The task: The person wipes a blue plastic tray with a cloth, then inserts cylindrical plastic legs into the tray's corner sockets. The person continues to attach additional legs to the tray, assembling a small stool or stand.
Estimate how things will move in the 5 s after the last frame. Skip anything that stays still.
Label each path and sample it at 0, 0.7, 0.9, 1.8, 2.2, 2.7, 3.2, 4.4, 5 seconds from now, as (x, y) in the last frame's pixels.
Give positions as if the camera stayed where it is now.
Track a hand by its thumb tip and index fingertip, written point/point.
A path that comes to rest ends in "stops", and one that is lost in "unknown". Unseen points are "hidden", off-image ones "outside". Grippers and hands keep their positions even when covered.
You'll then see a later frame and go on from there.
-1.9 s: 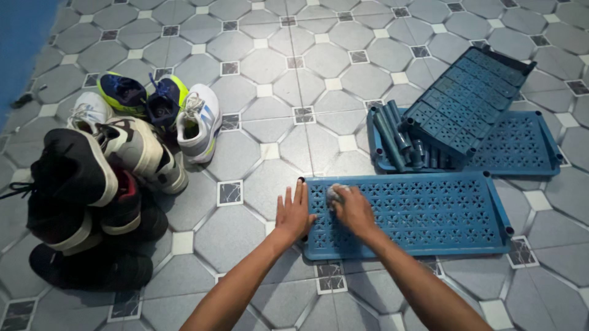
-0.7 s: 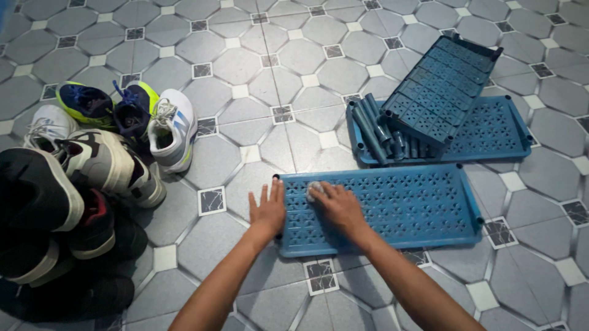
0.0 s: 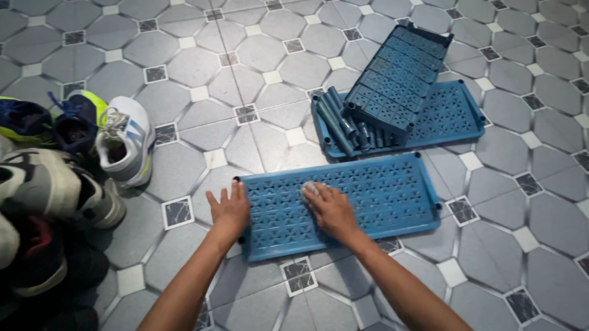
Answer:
blue perforated plastic tray: (337, 205) (332, 198) (329, 195) (333, 192) (330, 192) (329, 193) (331, 191) (335, 193) (333, 196)
gray striped cloth: (310, 190) (403, 155) (410, 163) (412, 157) (411, 161) (408, 149) (406, 139) (413, 200) (382, 212)
left hand: (242, 206)/(240, 181) (340, 233)/(329, 179) (341, 230)/(329, 175) (345, 226)/(334, 173) (345, 225)/(332, 174) (344, 226)/(332, 175) (344, 225)/(332, 174) (335, 216)/(334, 184) (326, 217)/(331, 188)
right hand: (316, 202)/(310, 190) (402, 162)/(409, 148) (411, 169)/(418, 160) (411, 159)/(418, 155) (412, 165)/(420, 160) (412, 146)/(420, 145) (409, 137)/(415, 133) (416, 211)/(418, 198) (379, 217)/(382, 208)

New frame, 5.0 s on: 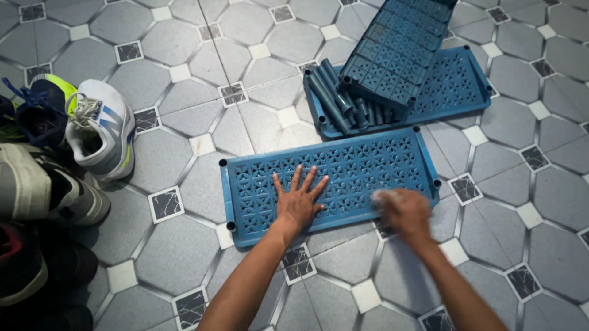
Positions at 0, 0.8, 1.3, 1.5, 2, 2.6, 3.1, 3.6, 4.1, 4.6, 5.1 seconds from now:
gray striped cloth: (382, 200) (360, 202) (318, 218) (324, 203) (294, 223) (293, 225) (241, 222) (242, 238) (237, 241) (318, 204) (262, 226)
left hand: (324, 207)/(328, 177) (318, 208)/(325, 180) (304, 213)/(291, 180) (285, 207)/(289, 181) (265, 215)/(266, 176) (243, 204)/(257, 185) stops
right hand: (379, 205)/(382, 196) (356, 207)/(362, 200) (320, 228)/(320, 216) (321, 213)/(319, 208) (294, 234)/(290, 222) (294, 236)/(285, 221) (241, 234)/(240, 226) (247, 240)/(241, 238) (244, 244)/(244, 243) (319, 204)/(318, 204) (264, 237)/(258, 227)

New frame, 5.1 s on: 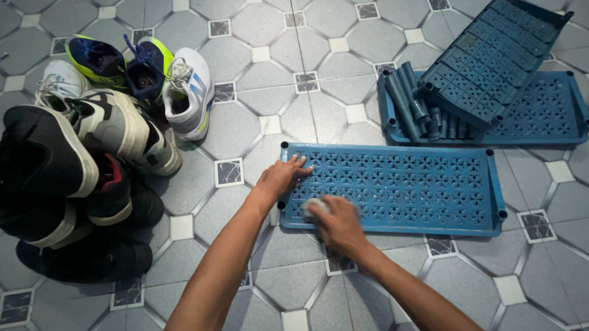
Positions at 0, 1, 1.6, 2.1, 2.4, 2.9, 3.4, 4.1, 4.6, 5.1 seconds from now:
blue perforated plastic tray: (390, 189) (385, 195) (407, 200) (427, 195) (394, 206) (382, 199) (386, 217) (396, 223) stops
gray striped cloth: (315, 209) (375, 217) (389, 210) (444, 158) (452, 165) (415, 200) (408, 223) (322, 178) (309, 175) (313, 188)
left hand: (296, 182)/(311, 169) (313, 210)/(305, 162) (306, 202)/(312, 192) (329, 165)/(319, 158) (307, 161)/(303, 163) (302, 172)/(302, 159) (296, 185)/(305, 169) (311, 215)/(270, 168) (311, 212)/(270, 171) (311, 213)/(291, 169)
right hand: (315, 220)/(311, 209) (369, 246)/(369, 210) (394, 235)/(387, 207) (435, 175)/(447, 148) (441, 174)/(459, 149) (408, 207)/(421, 188) (399, 232)/(415, 214) (327, 189)/(322, 170) (307, 185)/(304, 171) (319, 197)/(313, 184)

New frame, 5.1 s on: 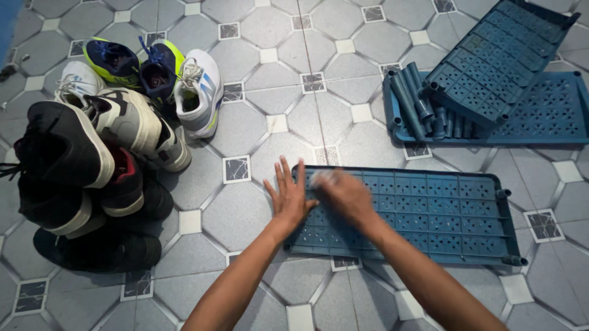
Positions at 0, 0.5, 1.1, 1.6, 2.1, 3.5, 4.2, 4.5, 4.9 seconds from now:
gray striped cloth: (320, 179) (349, 172) (384, 171) (391, 179) (407, 176) (446, 228) (371, 235) (391, 239) (305, 232)
left hand: (317, 205)/(299, 161) (314, 197)/(326, 161) (316, 191)/(337, 166) (318, 184)/(339, 163) (318, 182)/(338, 162) (315, 177)/(339, 161) (317, 179)/(340, 162) (316, 192)/(338, 164) (319, 199)/(323, 165)
right hand: (326, 188)/(320, 175) (346, 183)/(344, 170) (381, 183)/(379, 164) (388, 192)/(382, 178) (407, 186)/(404, 174) (443, 238)/(444, 225) (371, 249)/(367, 242) (388, 253)/(383, 239) (304, 244)/(293, 232)

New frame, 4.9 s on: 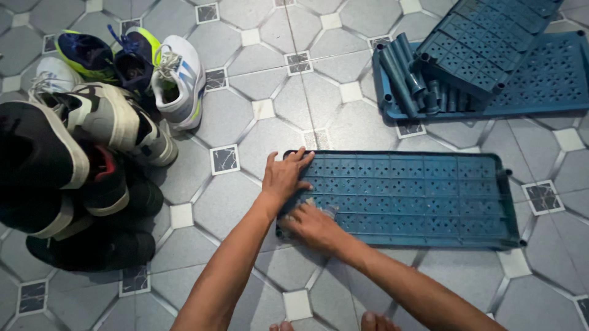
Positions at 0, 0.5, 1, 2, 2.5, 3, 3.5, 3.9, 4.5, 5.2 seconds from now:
blue perforated plastic tray: (397, 199) (393, 200) (393, 194) (394, 194) (398, 193) (395, 191) (389, 197) (391, 196) (394, 190) (407, 190)
gray striped cloth: (294, 223) (315, 222) (440, 186) (410, 187) (397, 149) (291, 231) (441, 163) (482, 134) (470, 123) (470, 123)
short blue plastic leg: hidden hidden hidden hidden hidden hidden hidden hidden (435, 107) (351, 136)
left hand: (309, 188)/(312, 153) (302, 178)/(311, 154) (301, 174)/(311, 152) (299, 177)/(309, 156) (297, 178)/(310, 154) (296, 176)/(309, 152) (293, 164)/(299, 149) (307, 173)/(289, 151) (305, 164)/(286, 138) (298, 178)/(292, 153)
right hand: (293, 235)/(281, 224) (311, 236)/(305, 220) (444, 179)/(459, 168) (405, 192)/(418, 176) (393, 148)/(401, 132) (296, 241)/(276, 235) (451, 162)/(473, 150) (501, 133)/(518, 146) (430, 112)/(446, 101) (350, 146)/(356, 131)

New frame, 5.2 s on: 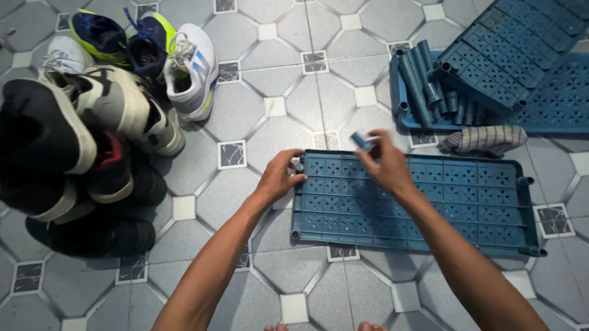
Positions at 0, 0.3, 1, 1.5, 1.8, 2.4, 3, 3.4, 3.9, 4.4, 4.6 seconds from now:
blue perforated plastic tray: (414, 202) (409, 204) (407, 205) (409, 206) (407, 206) (406, 206) (406, 205) (408, 205) (408, 208) (402, 207) (402, 209)
short blue plastic leg: (363, 143) (317, 159) (294, 168) (294, 168) (296, 166) (294, 170) (291, 171) (288, 171) (284, 172) (280, 172) hidden
left hand: (305, 179)/(301, 153) (301, 179)/(298, 157) (298, 176)/(296, 158) (297, 178)/(295, 164) (295, 177)/(294, 164) (297, 175)/(294, 162) (293, 174)/(290, 163) (293, 174)/(289, 170) (291, 175)/(288, 171) (288, 176)/(285, 171) (286, 177)/(285, 170)
right hand: (361, 152)/(368, 138) (323, 165)/(315, 146) (296, 168)/(288, 157) (294, 175)/(289, 163) (299, 177)/(283, 158) (298, 174)/(286, 166) (255, 127)/(258, 87) (253, 147)/(260, 103) (258, 152)/(264, 111) (264, 162)/(269, 122) (268, 175)/(270, 143)

